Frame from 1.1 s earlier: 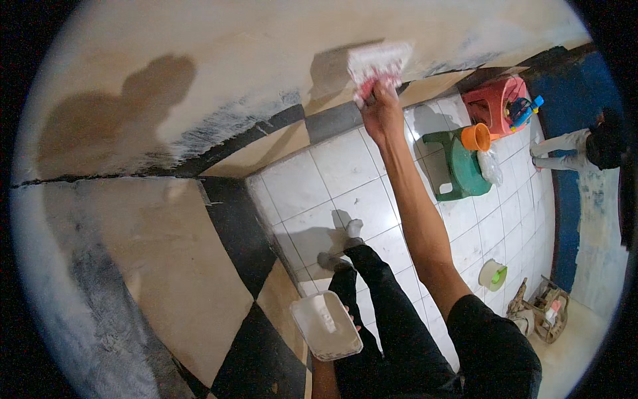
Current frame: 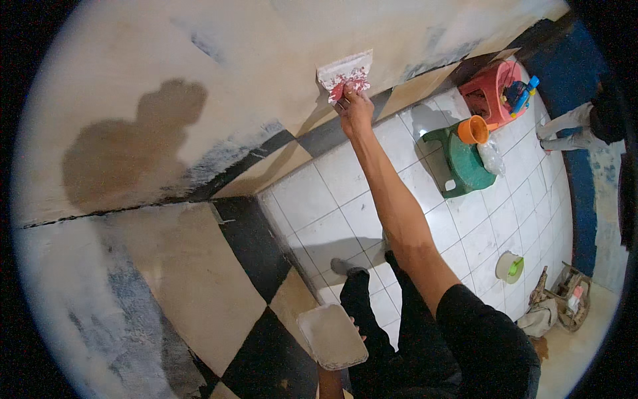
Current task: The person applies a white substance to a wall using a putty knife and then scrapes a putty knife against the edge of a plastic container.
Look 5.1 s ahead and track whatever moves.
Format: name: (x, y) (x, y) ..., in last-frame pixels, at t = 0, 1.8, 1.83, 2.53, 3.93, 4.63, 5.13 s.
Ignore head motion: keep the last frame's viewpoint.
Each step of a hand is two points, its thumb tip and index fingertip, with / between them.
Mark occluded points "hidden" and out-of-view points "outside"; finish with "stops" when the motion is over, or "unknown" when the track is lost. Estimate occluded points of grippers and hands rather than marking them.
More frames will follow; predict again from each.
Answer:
red putty knife: (345, 77) (369, 79) (369, 82) (386, 76) (326, 132) (530, 183) (565, 301)
plastic container of white putty: (332, 336) (375, 310) (376, 309) (389, 294) (354, 317) (382, 266) (455, 334)
left hand: (314, 331)/(339, 316) (358, 310)/(379, 287) (359, 308)/(379, 286) (375, 293)/(394, 273) (332, 319)/(357, 297) (331, 292)/(355, 257) (397, 362)/(431, 316)
right hand: (349, 89)/(345, 87) (372, 85)/(371, 84) (371, 88)/(369, 86) (390, 80)/(388, 80) (332, 141)/(331, 139) (552, 197)/(542, 178) (586, 287)/(581, 286)

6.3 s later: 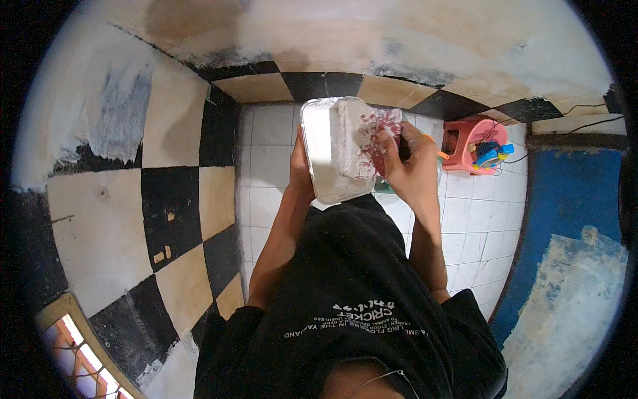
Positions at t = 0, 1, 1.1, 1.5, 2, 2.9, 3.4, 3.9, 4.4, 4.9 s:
red putty knife: (367, 139) (379, 121) (375, 121) (360, 118) (346, 126) (346, 109) (354, 105) (370, 103) (434, 23) (468, 43)
plastic container of white putty: (335, 152) (367, 128) (361, 128) (346, 125) (338, 129) (329, 113) (340, 108) (345, 107) (308, 123) (301, 123)
left hand: (302, 131)/(330, 120) (336, 98)/(366, 101) (331, 98)/(362, 101) (314, 96)/(345, 97) (309, 99)/(346, 105) (296, 90)/(332, 91) (313, 82)/(342, 87) (318, 87)/(347, 83) (288, 109)/(307, 106) (283, 115)/(302, 110)
right hand: (386, 137)/(387, 137) (391, 112)/(386, 115) (392, 112)/(386, 116) (371, 112)/(375, 115) (357, 118)/(353, 120) (371, 112)/(364, 113) (370, 116)/(365, 113) (386, 116)/(381, 114) (404, 23)/(418, 17) (440, 51)/(457, 45)

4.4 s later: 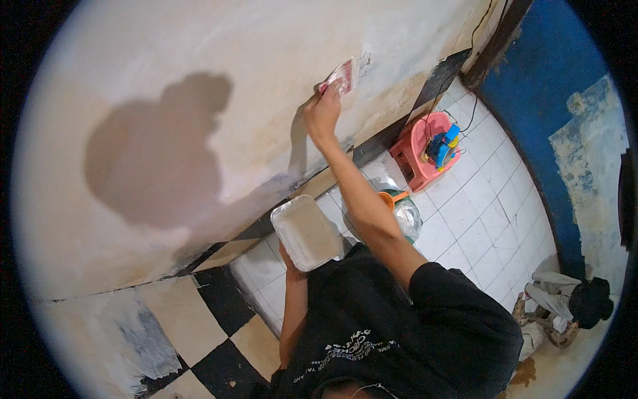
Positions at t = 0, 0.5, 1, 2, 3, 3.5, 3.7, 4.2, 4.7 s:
red putty knife: (340, 78) (368, 73) (368, 76) (302, 148) (354, 115) (369, 43) (382, 105) (362, 48) (372, 140)
plastic container of white putty: (307, 232) (302, 237) (304, 241) (300, 244) (304, 239) (298, 253) (301, 249) (293, 247) (314, 219)
left hand: (283, 232)/(296, 219) (282, 241)/(294, 227) (282, 246)/(294, 231) (280, 249)/(291, 233) (282, 249)/(292, 233) (278, 262)/(287, 245) (278, 261)/(288, 243) (283, 257)/(285, 239) (288, 227)/(303, 209)
right hand: (322, 95)/(327, 83) (358, 97)/(363, 83) (352, 106)/(360, 88) (308, 159)/(304, 151) (360, 101)/(355, 102) (383, 51)/(374, 50) (385, 88)/(376, 86) (382, 41)/(373, 42) (396, 131)/(387, 129)

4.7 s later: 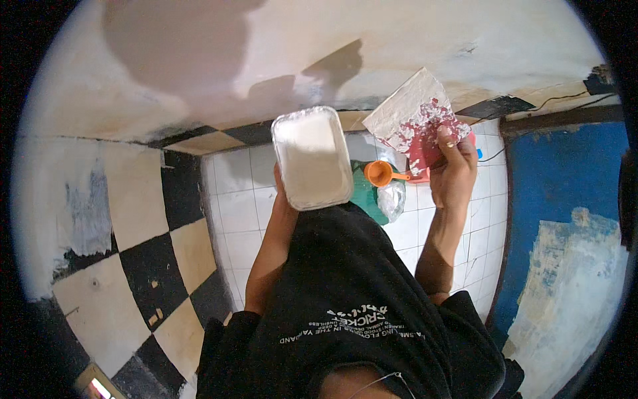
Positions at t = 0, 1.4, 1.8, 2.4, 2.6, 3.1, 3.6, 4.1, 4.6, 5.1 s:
red putty knife: (417, 122) (300, 231) (302, 234) (335, 214) (339, 206) (324, 239) (335, 234) (342, 232) (340, 225) (326, 226)
plastic container of white putty: (312, 159) (290, 218) (294, 220) (298, 229) (296, 227) (305, 221) (309, 225) (320, 230) stops
left hand: (282, 154)/(306, 143) (255, 209)/(276, 192) (258, 211)/(277, 193) (254, 219)/(282, 201) (252, 220)/(279, 199) (265, 213)/(288, 195) (269, 214)/(293, 197) (274, 215)/(304, 196) (276, 219)/(310, 199) (279, 220)/(314, 201)
right hand: (447, 130)/(439, 121) (338, 248)/(320, 246) (342, 244)/(330, 239) (363, 212)/(370, 217) (364, 217)/(368, 207) (360, 239)/(352, 238) (376, 236)/(356, 233) (359, 228)/(367, 217) (350, 221)/(355, 217) (333, 227)/(341, 226)

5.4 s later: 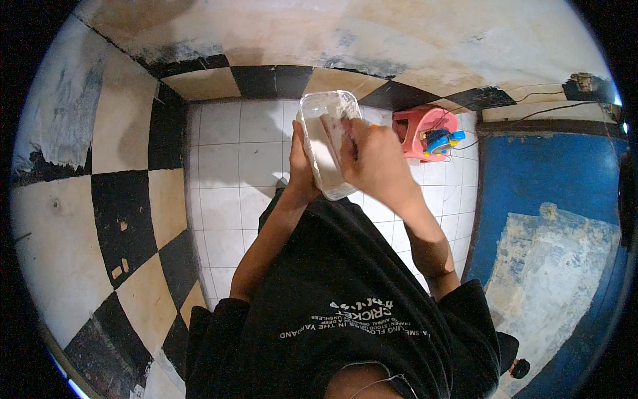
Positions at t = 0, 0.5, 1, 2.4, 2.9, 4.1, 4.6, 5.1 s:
red putty knife: (336, 137) (338, 127) (337, 117) (340, 123) (334, 117) (324, 122) (349, 118) (342, 115)
right hand: (353, 135)/(360, 137) (343, 143)/(349, 138) (342, 137)/(347, 131) (348, 128)/(354, 127) (344, 136)/(346, 127) (331, 141)/(337, 131) (356, 129)/(359, 122) (347, 135)/(349, 126)

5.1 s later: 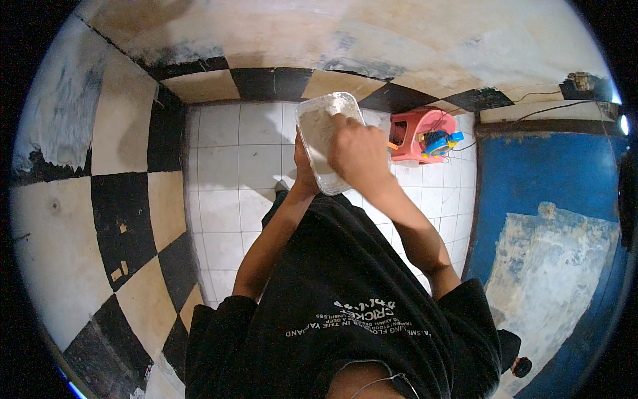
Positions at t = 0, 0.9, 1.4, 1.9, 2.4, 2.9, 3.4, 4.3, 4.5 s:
red putty knife: (333, 118) (317, 139) (323, 137) (321, 133) (329, 140) (330, 131) (335, 137) (324, 131) (337, 134)
left hand: (295, 129)/(328, 114) (293, 138)/(316, 130) (294, 134)/(323, 124) (298, 132)/(324, 122) (298, 131)/(327, 119) (309, 130)/(336, 121) (305, 129)/(334, 121) (299, 125)/(323, 114) (296, 125)/(323, 114)
right hand: (339, 138)/(341, 129) (329, 151)/(329, 141) (332, 151)/(335, 143) (331, 141)/(334, 133) (338, 142)/(339, 134) (342, 137)/(346, 131) (343, 137)/(346, 132) (336, 130)/(340, 130) (346, 128)/(350, 126)

